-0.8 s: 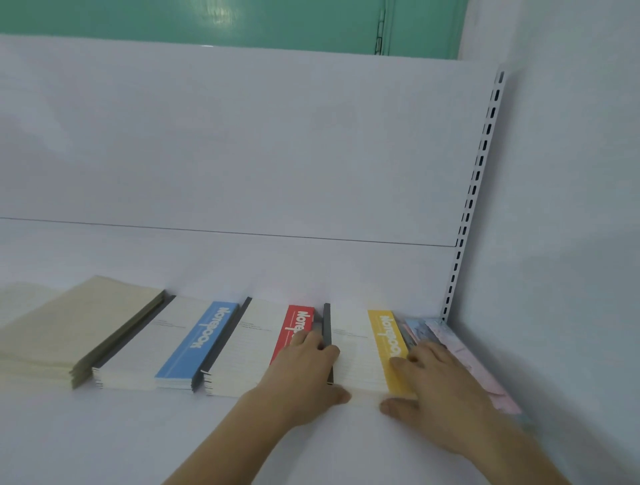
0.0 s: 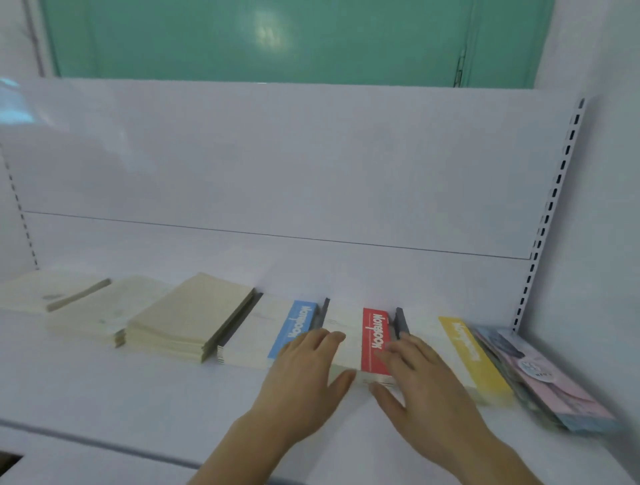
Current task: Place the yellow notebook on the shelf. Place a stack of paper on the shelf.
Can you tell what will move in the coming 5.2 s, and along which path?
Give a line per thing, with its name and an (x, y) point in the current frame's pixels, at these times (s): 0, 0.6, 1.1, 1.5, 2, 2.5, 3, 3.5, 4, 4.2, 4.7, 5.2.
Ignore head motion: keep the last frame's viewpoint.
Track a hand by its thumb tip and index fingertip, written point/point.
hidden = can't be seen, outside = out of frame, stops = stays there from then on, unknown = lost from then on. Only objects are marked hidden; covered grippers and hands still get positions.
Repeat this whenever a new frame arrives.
thin stack of cream paper: (50, 290) (50, 290) (50, 290) (50, 290) (13, 251) outside outside outside (22, 270) (64, 277) (95, 295) (82, 292)
left hand: (357, 360)/(348, 319) outside/(11, 325) outside outside outside outside outside outside (8, 265)/(17, 265) (58, 270)/(69, 260) (91, 283)/(100, 279) (67, 328)/(99, 284)
right hand: (374, 382)/(376, 357) (6, 380)/(59, 344) outside/(20, 280) (19, 302)/(42, 291) outside/(2, 254) (21, 270)/(40, 259) (26, 267)/(33, 265) (6, 255)/outside (34, 281)/(59, 262) (71, 288)/(102, 268) (102, 303)/(136, 318) (62, 326)/(125, 310)

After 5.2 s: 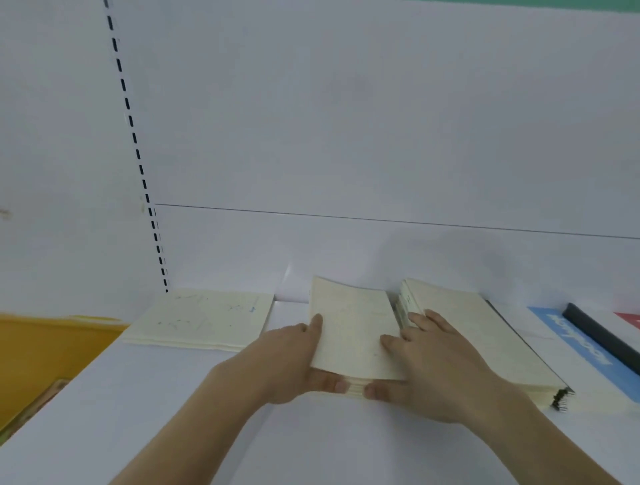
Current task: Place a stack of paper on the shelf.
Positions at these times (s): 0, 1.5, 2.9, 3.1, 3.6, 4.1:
thin stack of cream paper: (354, 329) (295, 330) (295, 330) (295, 330) hidden hidden
thin stack of cream paper: (203, 319) (115, 275) (75, 288) (107, 284) (272, 311) (363, 313)
left hand: (349, 383)/(322, 307) (142, 292)/(171, 293) (78, 287)/(111, 287) (126, 304)/(130, 292) (248, 290)/(256, 277) (330, 297)/(319, 306)
right hand: (365, 387)/(382, 344) (144, 327)/(154, 343) (90, 343)/(121, 309) (77, 385)/(115, 325) (289, 370)/(328, 302) (371, 369)/(392, 321)

